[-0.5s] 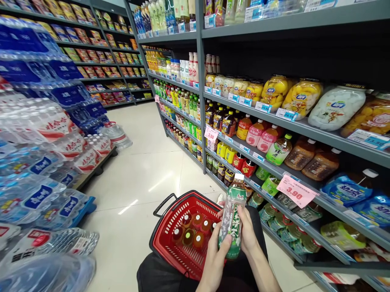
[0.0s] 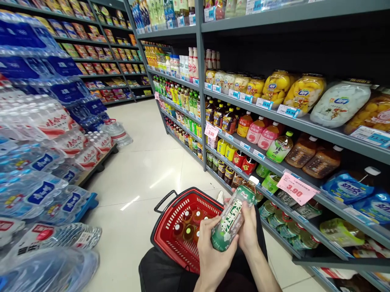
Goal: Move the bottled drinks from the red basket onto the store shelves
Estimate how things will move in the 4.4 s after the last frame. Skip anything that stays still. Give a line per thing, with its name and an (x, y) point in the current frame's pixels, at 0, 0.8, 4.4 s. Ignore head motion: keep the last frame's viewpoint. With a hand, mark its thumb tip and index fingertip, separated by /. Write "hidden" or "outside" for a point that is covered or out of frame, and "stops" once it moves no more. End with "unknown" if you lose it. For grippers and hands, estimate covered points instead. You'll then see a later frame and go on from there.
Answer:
left hand: (232, 232)/(221, 220) (231, 238)/(231, 229) unknown
right hand: (242, 201)/(237, 190) (263, 184)/(240, 179) unknown

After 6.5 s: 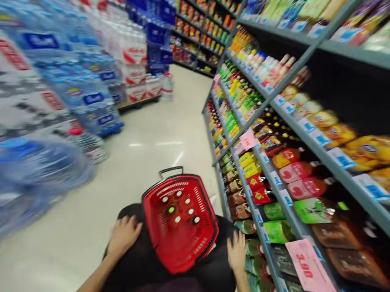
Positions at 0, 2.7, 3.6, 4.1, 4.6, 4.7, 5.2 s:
light green label tea bottle with white cap: (195, 221) hidden hidden (266, 273) (265, 263) (265, 260) (255, 259)

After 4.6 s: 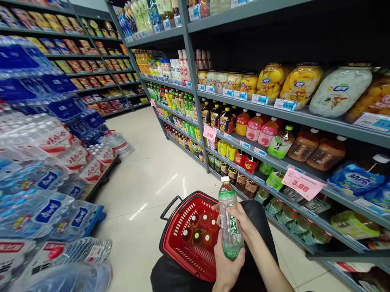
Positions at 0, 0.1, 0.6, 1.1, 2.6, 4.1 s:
light green label tea bottle with white cap: (230, 220) (229, 217) (226, 220) (240, 221) (257, 233) (244, 232)
left hand: (242, 245)/(231, 226) (241, 244)/(230, 225) (237, 249)/(228, 225) (249, 249)/(241, 228) (255, 263)/(268, 266) (226, 242)/(231, 234)
right hand: (226, 207)/(221, 204) (225, 206)/(220, 203) (228, 203)/(218, 205) (240, 202)/(232, 206) (259, 198)/(249, 191) (266, 200)/(255, 196)

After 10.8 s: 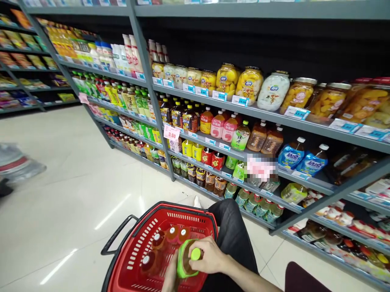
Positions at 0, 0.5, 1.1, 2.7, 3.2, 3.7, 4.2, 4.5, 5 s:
large lime green drink bottle with green cap: (189, 260) (225, 245) (230, 242) (231, 246) (233, 248) (232, 245) (230, 243) (230, 243) (233, 249)
left hand: (179, 245)/(184, 251) (212, 251)/(216, 250) (232, 272)/(214, 242) (228, 270)/(220, 257) (234, 280)/(217, 252) (231, 271)/(219, 246) (229, 270)/(215, 246) (229, 270)/(215, 246) (243, 288)/(219, 262)
right hand: (191, 267)/(188, 261) (233, 222)/(234, 223) (238, 218)/(241, 221) (236, 218)/(242, 223) (237, 217)/(243, 223) (236, 217)/(242, 222) (235, 216)/(239, 221) (235, 216)/(239, 221) (225, 212)/(232, 215)

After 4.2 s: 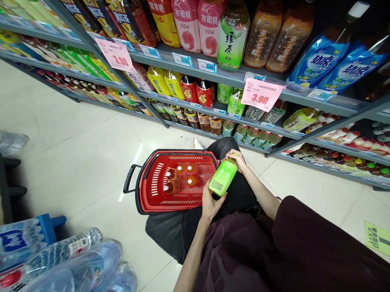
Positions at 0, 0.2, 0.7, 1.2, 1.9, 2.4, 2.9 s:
large lime green drink bottle with green cap: (224, 176) (224, 176) (224, 186) (226, 208) (218, 201) (215, 199) (212, 202)
left hand: (224, 193)/(210, 180) (224, 193)/(210, 180) (235, 206)/(211, 197) (223, 227)/(220, 228) (222, 230)/(201, 210) (202, 222)/(210, 202) (237, 217)/(232, 217)
right hand: (227, 155)/(231, 157) (227, 155)/(231, 158) (213, 156)/(222, 158) (201, 168)/(214, 169) (205, 166)/(212, 166) (210, 165)/(215, 165) (196, 190)/(196, 186)

